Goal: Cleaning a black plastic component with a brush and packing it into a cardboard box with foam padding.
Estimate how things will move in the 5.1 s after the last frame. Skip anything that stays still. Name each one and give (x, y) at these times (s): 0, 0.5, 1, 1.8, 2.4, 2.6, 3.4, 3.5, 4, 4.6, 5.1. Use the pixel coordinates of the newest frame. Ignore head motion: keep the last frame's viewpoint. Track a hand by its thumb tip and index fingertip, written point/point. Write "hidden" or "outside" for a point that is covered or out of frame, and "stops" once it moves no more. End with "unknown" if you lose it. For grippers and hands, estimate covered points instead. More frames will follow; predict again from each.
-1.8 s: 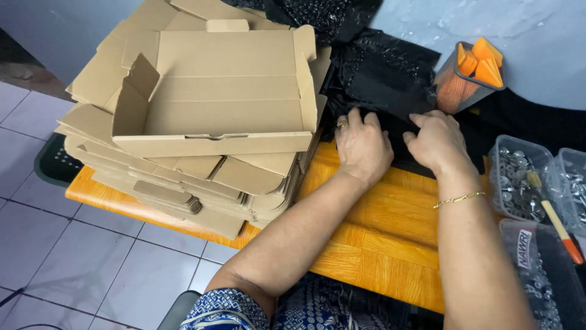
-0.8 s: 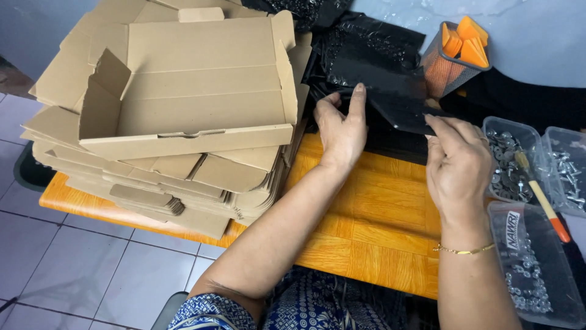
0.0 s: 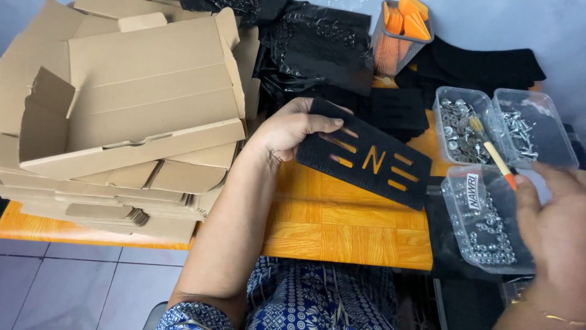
black slotted plate with N cutout: (368, 158) (360, 165) (358, 172) (346, 171) (347, 170) (345, 164) (348, 161) (349, 163) (353, 163) stops
paintbrush with orange-tipped handle: (494, 154) (503, 157) (431, 177) (449, 166) (465, 182) (362, 197) (355, 222) (401, 191) (414, 165) (367, 160) (397, 166)
left hand: (342, 125)/(352, 117) (337, 130)/(340, 121) (321, 130)/(324, 136) (307, 132)/(313, 136) (310, 133)/(307, 139) (307, 129)/(304, 133) (305, 132)/(303, 133) (308, 133)/(305, 135) (300, 119)/(314, 123) (296, 117)/(317, 130) (300, 127)/(314, 128)
right hand: (524, 179)/(535, 164) (514, 175)/(520, 167) (481, 182)/(470, 170) (468, 159)/(473, 163) (492, 181)/(494, 179) (370, 216)/(373, 207) (381, 246)/(383, 228) (417, 210)/(426, 199) (426, 183)/(433, 171) (370, 185)/(374, 170) (422, 182)/(425, 170)

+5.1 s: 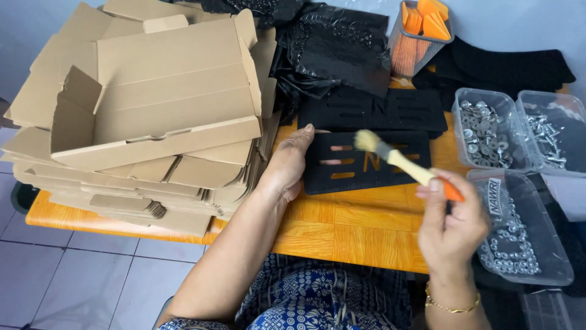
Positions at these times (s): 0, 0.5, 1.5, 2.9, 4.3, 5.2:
black slotted plate with N cutout: (367, 161) (360, 158) (358, 162) (357, 163) (354, 162) (355, 154)
paintbrush with orange-tipped handle: (409, 166) (428, 162) (445, 177) (378, 220) (453, 179) (326, 207)
left hand: (312, 126)/(326, 128) (302, 125)/(314, 131) (300, 125)/(307, 138) (298, 123)/(299, 135) (295, 121)/(293, 139) (283, 109)/(310, 128)
right hand: (435, 184)/(439, 172) (454, 174)/(459, 164) (470, 185)/(475, 176) (402, 246)/(405, 229) (465, 188)/(472, 182) (344, 236)/(344, 217)

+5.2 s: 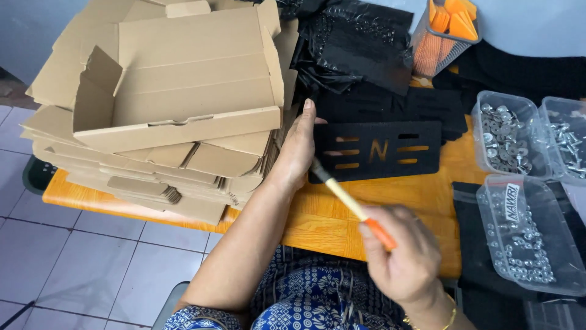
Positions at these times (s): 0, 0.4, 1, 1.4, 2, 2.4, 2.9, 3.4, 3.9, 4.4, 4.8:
black slotted plate with N cutout: (376, 150) (379, 152) (379, 152) (377, 149) (376, 150) (399, 149) (393, 154) (395, 155) (389, 155) (362, 149) (361, 158)
paintbrush with orange-tipped handle: (349, 202) (337, 189) (392, 196) (467, 186) (439, 176) (551, 200) (497, 183) (461, 156) (467, 199) (486, 172) (498, 172)
left hand: (308, 100)/(330, 122) (304, 98)/(330, 124) (326, 129)/(325, 127) (320, 125)/(321, 124) (336, 142)/(330, 127) (339, 161)/(355, 161) (329, 168)/(351, 171) (331, 175)/(353, 173) (338, 131)/(332, 105) (311, 126)/(307, 102) (311, 130)/(306, 106)
right hand: (366, 231)/(367, 212) (341, 217)/(344, 198) (420, 212)/(421, 199) (488, 207)/(494, 197) (468, 195)/(474, 184) outside (533, 192)/(536, 187) (483, 169)/(489, 158) (509, 230)/(520, 218) (519, 181)/(524, 181) (519, 175)/(527, 174)

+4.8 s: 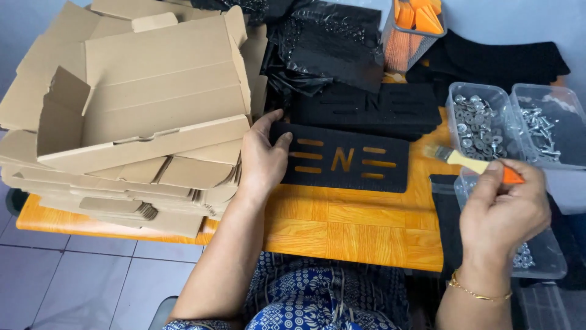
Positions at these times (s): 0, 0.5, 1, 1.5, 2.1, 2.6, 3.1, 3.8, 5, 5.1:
black slotted plate with N cutout: (341, 159) (342, 162) (342, 160) (343, 159) (341, 155) (342, 153) (353, 154) stops
paintbrush with orange-tipped handle: (473, 164) (461, 166) (456, 171) (438, 193) (452, 198) (440, 181) (318, 191) (343, 173) (432, 151) (423, 152)
left hand: (289, 134)/(282, 110) (291, 136)/(284, 112) (291, 135)/(284, 114) (291, 135)/(285, 112) (289, 133)/(281, 111) (287, 132)/(284, 111) (286, 115)/(299, 116) (298, 122)/(306, 125) (296, 121)/(305, 121) (297, 121)/(305, 119)
right hand: (493, 165)/(501, 164) (484, 169)/(492, 165) (486, 174)/(491, 170) (466, 195)/(473, 189) (479, 197)/(487, 193) (467, 184)/(474, 179) (328, 219)/(331, 203) (349, 199)/(353, 185) (451, 159)/(460, 156) (435, 164)/(439, 156)

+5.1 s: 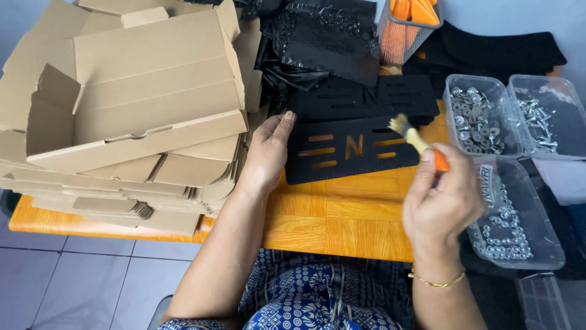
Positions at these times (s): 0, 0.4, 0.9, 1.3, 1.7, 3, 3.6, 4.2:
black slotted plate with N cutout: (353, 148) (347, 147) (348, 161) stops
paintbrush with orange-tipped handle: (419, 143) (331, 190) (412, 176) (376, 194) (428, 187) (432, 182) (404, 171) (405, 168)
left hand: (292, 115)/(300, 113) (291, 123)/(292, 115) (287, 144)/(305, 133) (279, 150)/(299, 130) (291, 147)/(293, 128) (292, 148)/(303, 135) stops
right hand: (431, 154)/(435, 146) (348, 211)/(349, 194) (415, 196)/(420, 185) (399, 211)/(403, 199) (437, 202)/(447, 193) (447, 199)/(455, 190) (423, 190)/(427, 179) (428, 184)/(431, 174)

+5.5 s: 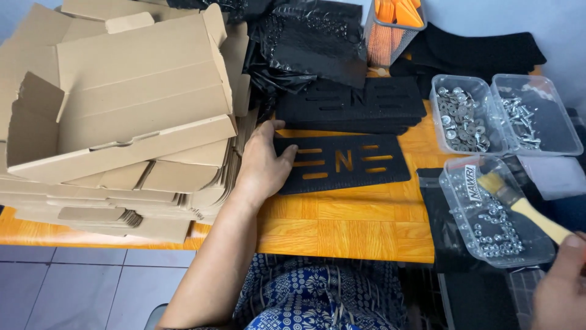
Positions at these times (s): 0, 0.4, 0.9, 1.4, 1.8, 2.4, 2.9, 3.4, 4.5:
black slotted plate with N cutout: (342, 162) (342, 160) (347, 167) (360, 145) (339, 165) (314, 136) (204, 113) (150, 120) (299, 176)
open folded cardboard box: (126, 96) (126, 96) (126, 96) (126, 96) (126, 96) (126, 96) (126, 96) (121, 71) (312, 122)
left hand: (293, 146)/(282, 124) (294, 142)/(292, 126) (287, 131)/(293, 120) (257, 107)/(297, 119) (259, 112)/(313, 131) (247, 136)/(259, 122) (84, 117)/(100, 105) (40, 124)/(50, 113) (201, 145)/(224, 128)

